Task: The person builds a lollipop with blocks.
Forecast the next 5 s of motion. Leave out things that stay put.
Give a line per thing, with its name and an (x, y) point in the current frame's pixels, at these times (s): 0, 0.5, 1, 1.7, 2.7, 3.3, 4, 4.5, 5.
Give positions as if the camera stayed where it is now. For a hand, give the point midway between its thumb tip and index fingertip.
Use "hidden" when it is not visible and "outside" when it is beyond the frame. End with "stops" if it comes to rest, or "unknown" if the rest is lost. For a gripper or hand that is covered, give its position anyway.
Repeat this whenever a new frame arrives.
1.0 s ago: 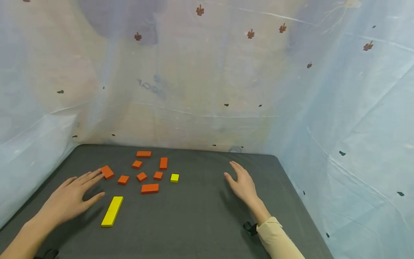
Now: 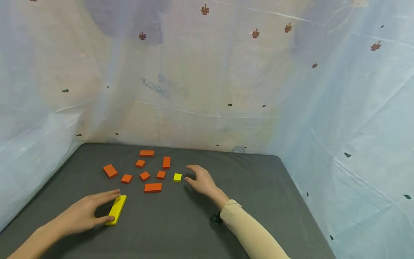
long yellow block: (116, 210) (116, 210) (116, 210) (143, 199) (197, 205) (198, 208) stops
small yellow square block: (177, 177) (177, 177) (177, 178) (183, 174) (208, 178) (204, 185) (199, 188) stops
left hand: (116, 208) (115, 214) (115, 215) (141, 204) (196, 210) (196, 214) (196, 213) (194, 216) (194, 217)
right hand: (182, 173) (173, 179) (174, 180) (180, 177) (205, 181) (200, 187) (196, 189) stops

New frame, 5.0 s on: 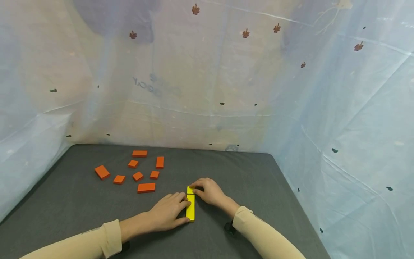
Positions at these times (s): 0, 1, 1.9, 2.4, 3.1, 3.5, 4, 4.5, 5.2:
orange rectangular block: (146, 188) (146, 188) (146, 188) (147, 188) (147, 187) (154, 184) (173, 179) (189, 179) (192, 183)
left hand: (187, 215) (188, 215) (156, 184) (144, 188) (143, 191) (149, 187) (168, 181) (186, 182) (188, 186)
right hand: (188, 189) (189, 190) (190, 196) (188, 207) stops

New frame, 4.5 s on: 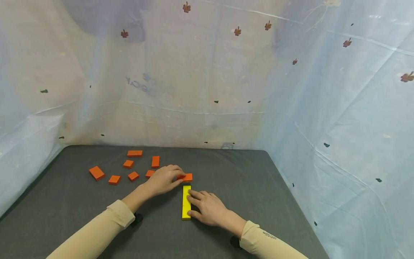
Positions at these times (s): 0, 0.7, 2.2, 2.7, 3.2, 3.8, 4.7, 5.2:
small orange square block: (149, 173) (149, 173) hidden (150, 174) (151, 174) (152, 173) (174, 169) (183, 173)
left hand: (181, 180) (184, 185) (160, 174) (146, 176) (147, 176) (148, 176) (170, 173) (180, 176)

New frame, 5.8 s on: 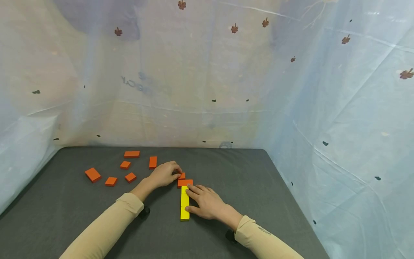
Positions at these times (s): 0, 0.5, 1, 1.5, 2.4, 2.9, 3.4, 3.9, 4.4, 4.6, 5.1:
small orange square block: (130, 177) (130, 177) (130, 177) (130, 177) (130, 177) (130, 177) (131, 177) (132, 176) (145, 170) (152, 167) (172, 166)
left hand: (178, 176) (179, 176) (179, 177) (179, 177) (138, 166) (128, 176) (129, 180) (130, 178) (143, 172) (150, 170) (169, 169)

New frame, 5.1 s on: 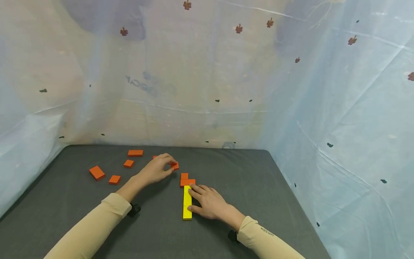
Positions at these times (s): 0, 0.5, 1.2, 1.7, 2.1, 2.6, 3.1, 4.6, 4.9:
small orange square block: (175, 165) (188, 170) (192, 174) stops
left hand: (172, 168) (185, 173) (190, 177) (190, 176) (191, 177) (191, 177) (189, 173) (154, 163) (154, 163)

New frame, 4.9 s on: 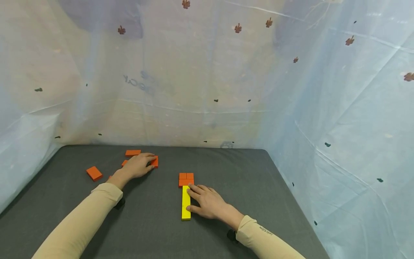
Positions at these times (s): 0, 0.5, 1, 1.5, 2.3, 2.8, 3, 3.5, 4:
orange rectangular block: (155, 161) (160, 164) (169, 167) (174, 171) stops
left hand: (152, 163) (158, 166) (167, 169) (172, 173) (173, 176) (173, 176) (173, 175) (152, 163) (114, 165)

